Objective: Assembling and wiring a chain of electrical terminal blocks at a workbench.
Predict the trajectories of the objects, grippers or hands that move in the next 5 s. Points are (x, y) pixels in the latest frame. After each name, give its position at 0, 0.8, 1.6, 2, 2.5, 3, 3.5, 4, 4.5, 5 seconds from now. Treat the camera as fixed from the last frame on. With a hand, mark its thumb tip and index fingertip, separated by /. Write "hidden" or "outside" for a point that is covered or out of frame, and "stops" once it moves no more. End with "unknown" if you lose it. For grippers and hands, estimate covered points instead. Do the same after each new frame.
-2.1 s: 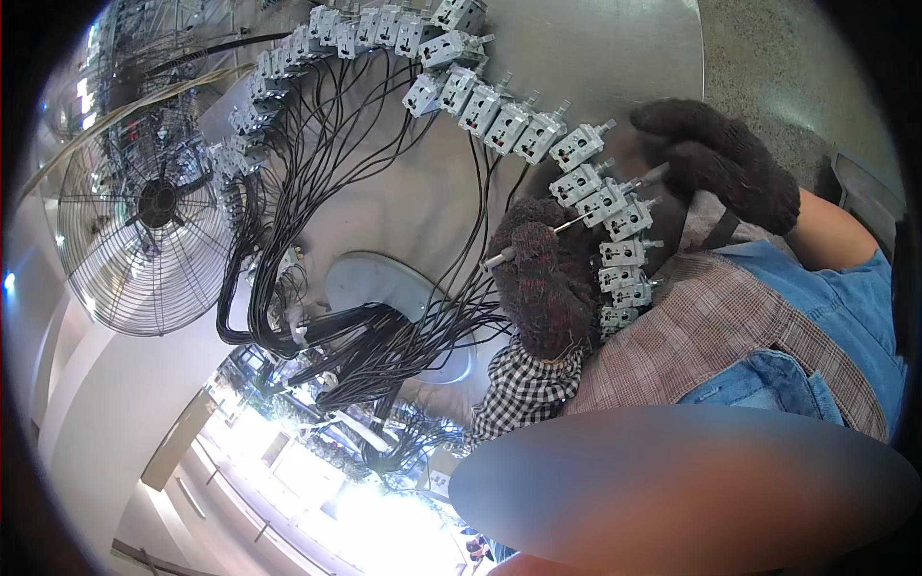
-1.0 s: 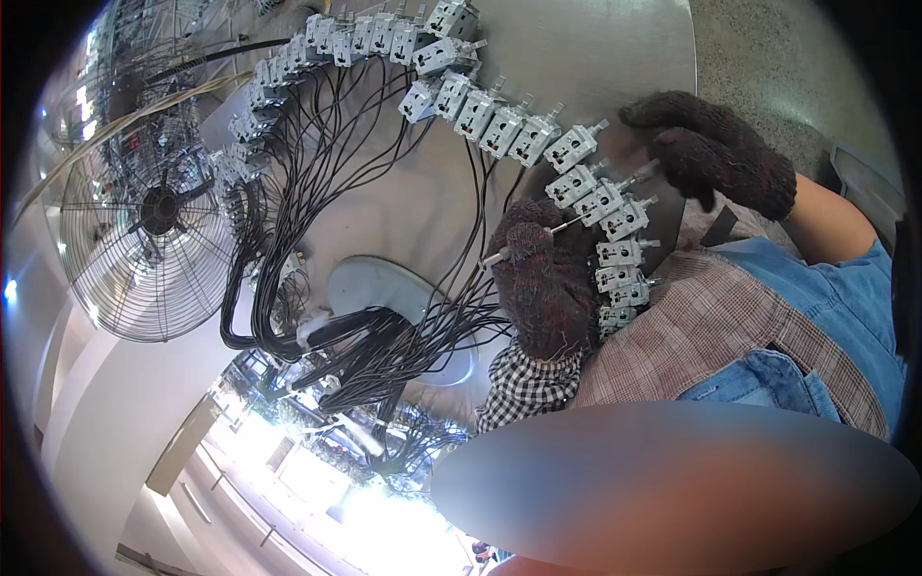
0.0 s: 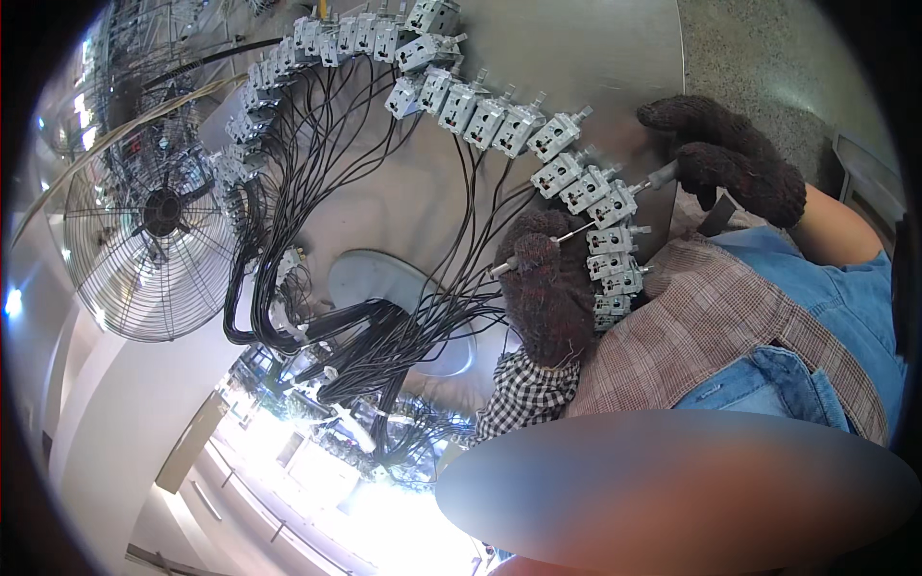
gray-handled screwdriver: (661, 176) (658, 178) (657, 175) (658, 174) (656, 175) (656, 175) (655, 176) (680, 223) (673, 231) (669, 236)
left hand: (540, 240)/(568, 218) (573, 222)/(569, 210) (553, 233)/(571, 214) (542, 231)/(566, 212) (528, 229)/(560, 198) (529, 230)/(563, 212) (534, 230)/(569, 214) (535, 247)/(568, 247) (549, 252)/(580, 228) (553, 240)/(584, 211)
right hand: (685, 147)/(653, 115) (672, 151)/(642, 120) (663, 137)/(641, 121) (665, 135)/(639, 119) (665, 144)/(638, 122) (674, 145)/(643, 112) (675, 159)/(639, 116) (710, 221)/(692, 162) (701, 234)/(687, 175) (692, 242)/(682, 201)

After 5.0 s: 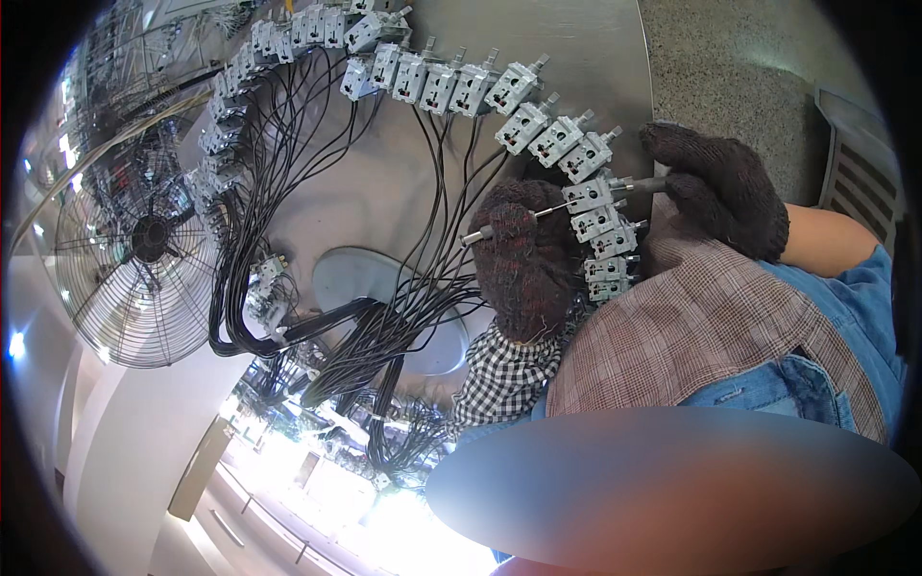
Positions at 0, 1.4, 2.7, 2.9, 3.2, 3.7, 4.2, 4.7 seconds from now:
slim metal screwdriver with silver end: (514, 223) (512, 219) (505, 206) (497, 195) (469, 139) (414, 145) (461, 196) (474, 159)
gray-handled screwdriver: (651, 184) (650, 182) (610, 176) (589, 142) (547, 68) (460, 43) (491, 30) (574, 25)
ring of wired metal terminal blocks: (409, 199) (409, 199) (402, 193) (400, 190) (395, 175) (398, 188) (409, 183) (402, 178)
left hand: (525, 203)/(557, 172) (569, 206)/(563, 178) (522, 189)/(529, 178) (499, 184)/(518, 167) (459, 124)/(491, 111) (456, 112)/(445, 114) (490, 178)/(489, 156) (462, 155)/(481, 130)
right hand: (678, 189)/(659, 143) (681, 181)/(656, 129) (633, 169)/(588, 141) (609, 121)/(576, 114) (577, 98)/(539, 58) (504, 61)/(455, 37) (532, 48)/(482, 21) (611, 20)/(571, 0)

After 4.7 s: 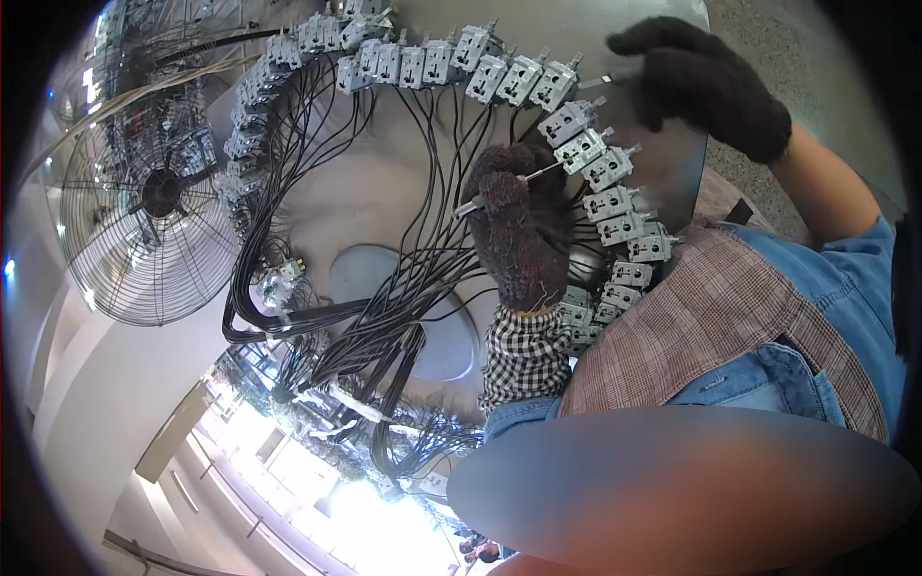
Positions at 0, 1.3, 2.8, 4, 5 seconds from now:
slim metal screwdriver with silver end: (507, 187) (498, 208) stops
gray-handled screwdriver: (622, 75) (617, 146) (601, 137) stops
left hand: (498, 182)/(517, 160) (486, 203)/(511, 177) (497, 214)/(509, 189) (494, 207)/(520, 183) (492, 208)/(516, 185)
right hand: (658, 77)/(624, 50) (636, 124)/(615, 122) (614, 114)/(586, 82) (608, 105)/(589, 86) (612, 100)/(591, 101)

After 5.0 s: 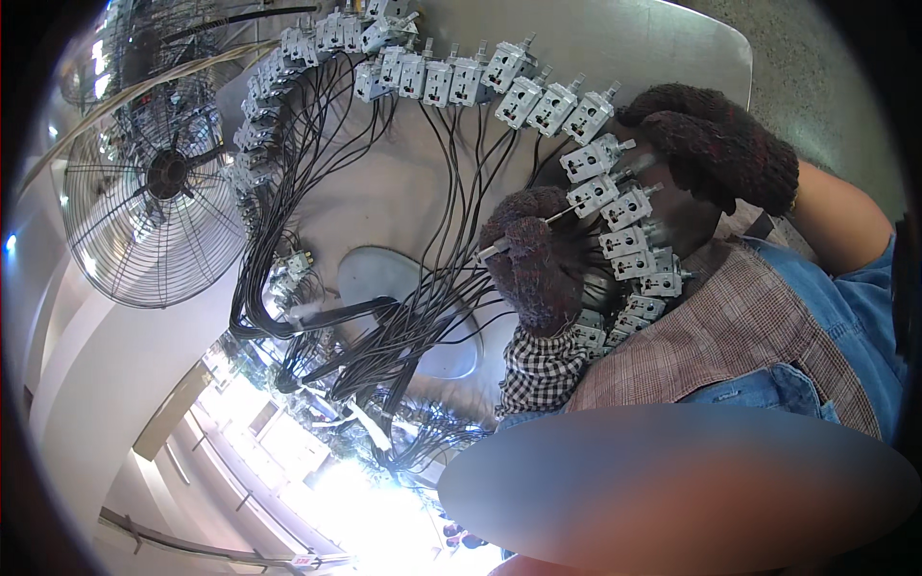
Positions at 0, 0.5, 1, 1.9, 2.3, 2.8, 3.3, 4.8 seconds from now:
left hand: (524, 225)/(547, 201) (524, 229)/(543, 213) (523, 232)/(540, 220) (524, 226)/(546, 218) (515, 226)/(545, 223) (524, 226)/(546, 206) stops
right hand: (654, 124)/(629, 117) (662, 124)/(631, 99) (656, 132)/(632, 100) (663, 128)/(633, 99) (659, 119)/(631, 95) (670, 125)/(633, 94) (670, 135)/(636, 100) (653, 129)/(634, 121)

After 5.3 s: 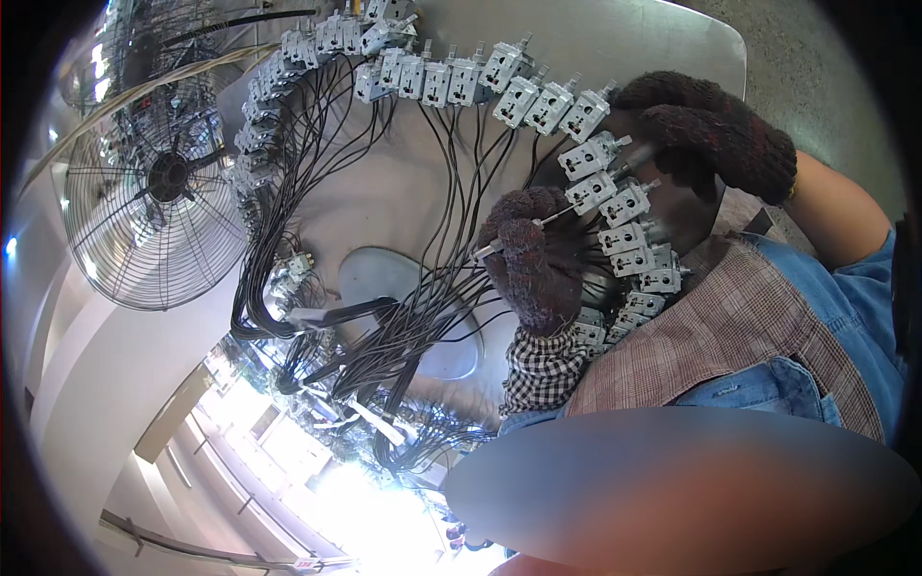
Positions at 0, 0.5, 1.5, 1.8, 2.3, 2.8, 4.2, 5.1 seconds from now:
slim metal screwdriver with silver end: (524, 232) (522, 231) (550, 238) stops
gray-handled screwdriver: (641, 154) (638, 155) (676, 175) (673, 170) stops
left hand: (518, 231)/(539, 216) (509, 224)/(538, 207) (545, 235)/(564, 217) (543, 229)/(558, 211) (546, 233)/(558, 201) (542, 238)/(553, 208) (544, 234)/(557, 207) (542, 232)/(548, 213)
right hand: (649, 109)/(616, 82) (652, 129)/(624, 107) (701, 159)/(668, 102) (692, 151)/(661, 120) (696, 142)/(667, 106) (692, 135)/(664, 117) (681, 129)/(658, 127) (689, 134)/(655, 114)

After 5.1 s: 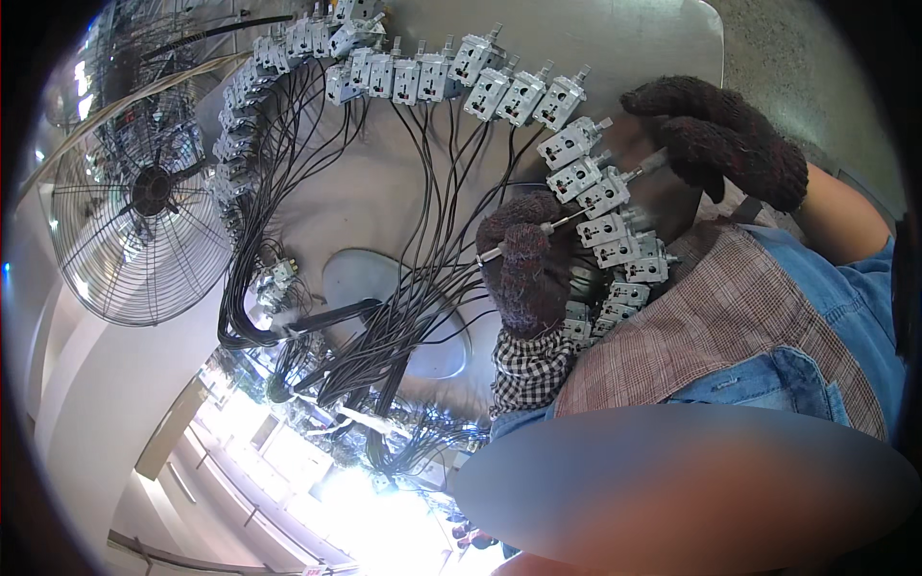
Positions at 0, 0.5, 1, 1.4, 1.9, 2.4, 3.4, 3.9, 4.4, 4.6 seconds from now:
slim metal screwdriver with silver end: (530, 236) (530, 233) (529, 280) (534, 255) (534, 248) (529, 249) (531, 245) stops
gray-handled screwdriver: (654, 161) (655, 158) (683, 177) (668, 198) (668, 207) (663, 209) (662, 200) stops
left hand: (522, 233)/(528, 213) (524, 235)/(536, 215) (559, 298)/(562, 253) (531, 263)/(544, 226) (525, 247)/(547, 216) (519, 248)/(540, 222) (539, 236)/(548, 216) (526, 236)/(547, 219) (527, 235)/(547, 216) (537, 229)/(550, 212)
right hand: (672, 126)/(637, 106) (675, 124)/(636, 94) (716, 157)/(681, 119) (697, 192)/(673, 141) (700, 231)/(680, 175) (698, 218)/(666, 158) (688, 190)/(661, 153) (689, 189)/(660, 153) (684, 180)/(651, 148) (688, 179)/(656, 147)

